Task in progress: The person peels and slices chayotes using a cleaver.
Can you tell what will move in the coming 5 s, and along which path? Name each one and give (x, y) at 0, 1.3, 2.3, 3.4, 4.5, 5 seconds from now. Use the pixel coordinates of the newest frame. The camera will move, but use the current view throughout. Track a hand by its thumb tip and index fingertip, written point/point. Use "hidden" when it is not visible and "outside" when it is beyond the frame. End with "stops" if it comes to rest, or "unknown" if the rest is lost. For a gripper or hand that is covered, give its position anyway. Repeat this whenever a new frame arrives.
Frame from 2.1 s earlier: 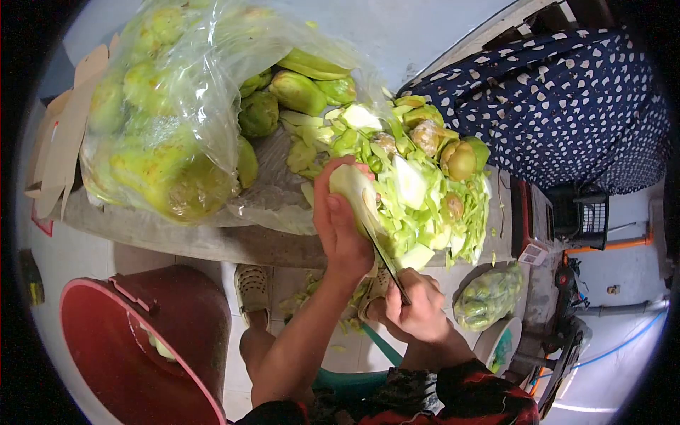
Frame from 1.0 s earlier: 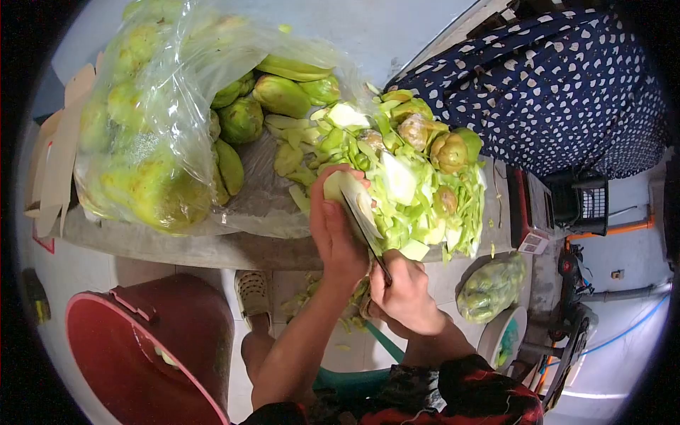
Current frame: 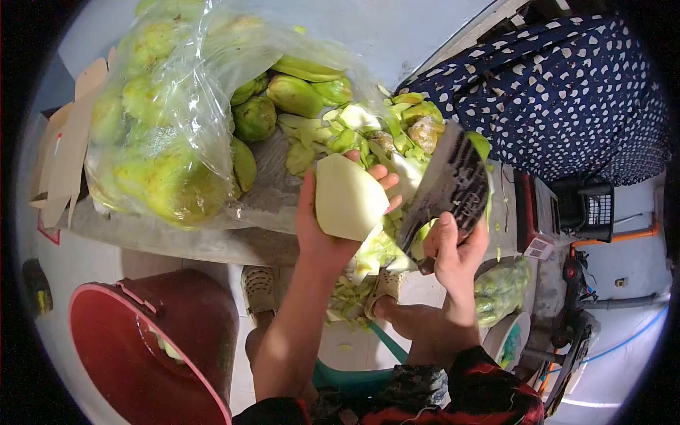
cleaver: (446, 191) (489, 154) (491, 154) (444, 158) (401, 178) (359, 240)
large chayote with a brown blemish: hidden hidden hidden (338, 206) (340, 195) (333, 184)
left hand: (308, 169)/(356, 153) (183, 313)/(162, 289) (294, 114)/(318, 91) (302, 181)/(343, 176) (327, 183)/(338, 170) (320, 197)/(336, 172)
right hand: (442, 215)/(445, 207) (478, 182)/(489, 188) (482, 182)/(492, 188) (442, 188)/(455, 190) (402, 211)/(415, 209) (385, 269)/(390, 258)

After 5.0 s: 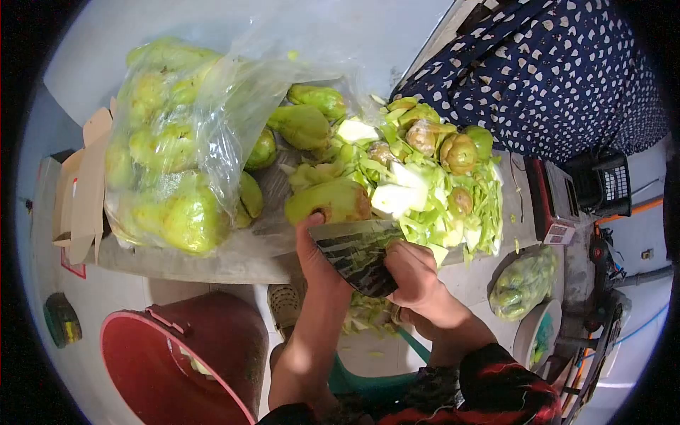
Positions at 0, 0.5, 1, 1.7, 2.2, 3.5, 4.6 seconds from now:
cleaver: (358, 253) (397, 200) (364, 246) (367, 200) (393, 217) (399, 190) (449, 189)
large chayote with a brown blemish: (328, 203) (329, 210) (329, 199) (325, 204) (332, 194) (344, 207) (343, 201)
left hand: (316, 217)/(331, 191) (305, 220)/(316, 182) (317, 216)/(322, 190) (314, 216)/(318, 186) (369, 221)/(316, 171) (370, 248)/(327, 173) (366, 236)/(322, 166)
right hand: (386, 278)/(388, 267) (394, 227)/(398, 216) (386, 278)/(391, 258) (387, 236)/(390, 227) (408, 240)/(420, 230) (415, 226)/(421, 214) (438, 218)/(448, 214)

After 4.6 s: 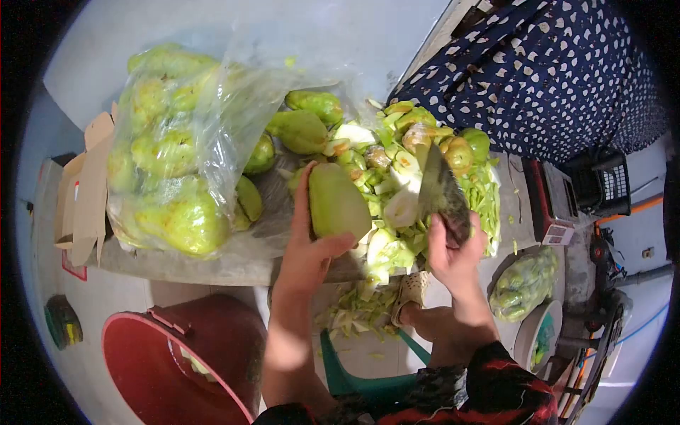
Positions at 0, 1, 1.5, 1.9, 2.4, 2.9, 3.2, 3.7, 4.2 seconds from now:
cleaver: (442, 191) (386, 193) (420, 190) (351, 257) (383, 199) (370, 232) (346, 273) (403, 201) (362, 246)
large chayote with a brown blemish: (338, 204) (344, 230) (327, 212) (326, 209) (321, 209) (310, 214) (321, 222) (318, 214) (323, 207)
left hand: (360, 238)/(318, 171) (352, 255)/(336, 196) (295, 187)/(327, 180) (295, 191)/(324, 185) (281, 193)/(310, 179) (271, 198)/(299, 182) (277, 204)/(314, 182) (278, 198)/(306, 180) (292, 196)/(325, 184)
right hand: (432, 221)/(442, 216) (409, 229)/(409, 214) (421, 219)/(431, 211) (378, 263)/(380, 265) (401, 232)/(404, 212) (394, 252)/(398, 243) (378, 277)/(382, 275) (412, 233)/(422, 218) (391, 263)/(387, 248)

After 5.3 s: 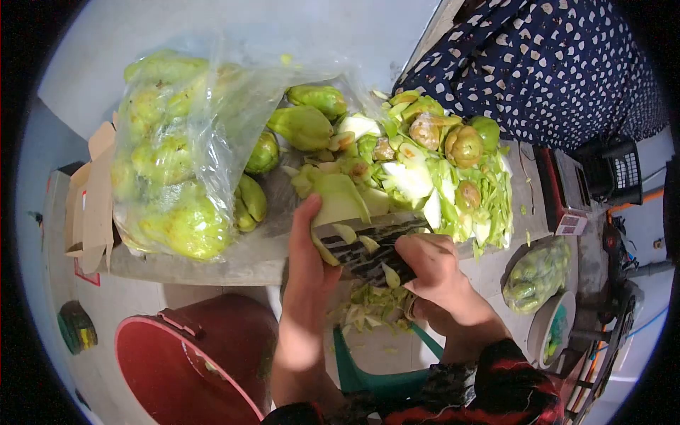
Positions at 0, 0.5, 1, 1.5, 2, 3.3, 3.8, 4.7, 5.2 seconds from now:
cleaver: (370, 246) (377, 210) (368, 253) (383, 213) (383, 215) (378, 253) (374, 261) (372, 255) (377, 235)
large chayote with a brown blemish: (338, 207) (346, 232) (335, 209) (338, 222) (342, 225) (349, 208) (351, 210) (346, 206) (341, 212)
left hand: (311, 196)/(340, 185) (318, 201)/(345, 195) (302, 196)/(335, 181) (306, 195)/(335, 181) (310, 197)/(340, 182) (322, 197)/(351, 185) (325, 199)/(355, 183) (308, 195)/(346, 181) (312, 197)/(339, 182)
right hand: (397, 267)/(393, 238) (407, 244)/(406, 219) (401, 269)/(399, 250) (406, 246)/(404, 219) (409, 246)/(407, 218) (412, 280)/(408, 248) (412, 279)/(405, 253) (407, 266)/(404, 255) (408, 263)/(407, 235)

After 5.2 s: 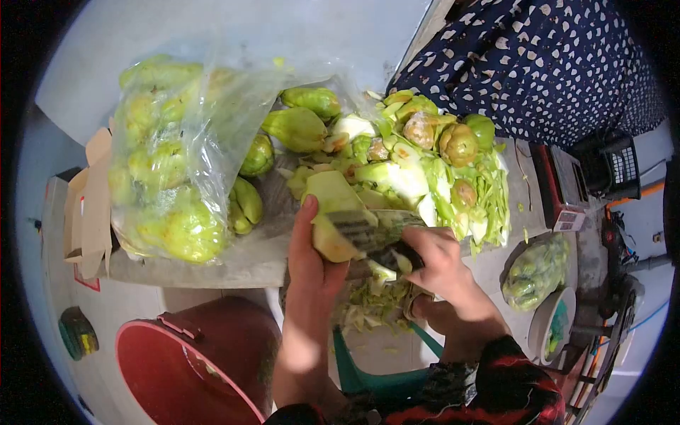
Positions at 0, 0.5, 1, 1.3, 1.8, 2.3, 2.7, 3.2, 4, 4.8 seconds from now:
cleaver: (372, 236) (372, 250) (375, 248) (360, 263) (377, 206) (377, 206) (365, 253) (372, 230) (388, 193) (367, 237)
large chayote with a brown blemish: (335, 214) (338, 210) (333, 209) (335, 212) (344, 228) (342, 227) (323, 214) (328, 223) (326, 221) (323, 218)
left hand: (305, 199)/(333, 183) (313, 205)/(340, 189) (300, 202)/(334, 183) (297, 205)/(340, 184) (312, 214)/(340, 192) (310, 211)/(338, 189) (288, 203)/(325, 182) stops
right hand: (404, 263)/(402, 235) (405, 266)/(404, 239) (405, 264)/(403, 245) (400, 270)/(398, 259) (404, 246)/(404, 218) (405, 234)/(403, 216) (400, 269)/(397, 247) (395, 265)/(397, 232) (405, 228)/(411, 214) (391, 267)/(394, 239)

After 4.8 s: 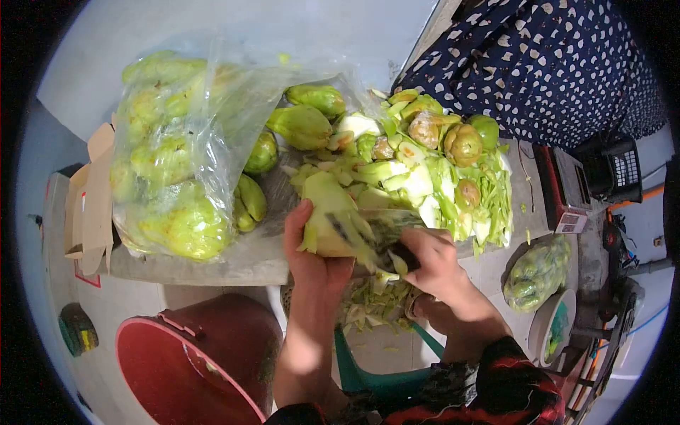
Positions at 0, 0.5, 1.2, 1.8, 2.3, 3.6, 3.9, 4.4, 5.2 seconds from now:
cleaver: (372, 236) (374, 251) (383, 201) (363, 265) (376, 220) (374, 209) (398, 197) (359, 264) (371, 253)
large chayote with a brown blemish: (328, 216) (342, 213) (347, 226) (338, 211) (335, 213) (348, 221) (347, 220) (332, 213) (343, 210)
left hand: (293, 203)/(327, 182) (314, 209)/(347, 184) (313, 214)/(347, 192) (302, 202)/(342, 180) (301, 204)/(337, 182) (321, 209)/(348, 183) (317, 210)/(352, 184) (297, 201)/(334, 188) (310, 205)/(346, 181)
right hand: (396, 266)/(400, 238) (403, 270)/(405, 245) (405, 236)/(411, 216) (396, 265)/(402, 270) (401, 247)/(403, 242) (405, 247)/(405, 219) (410, 228)/(415, 209) (395, 264)/(397, 264) (406, 270)/(402, 249)

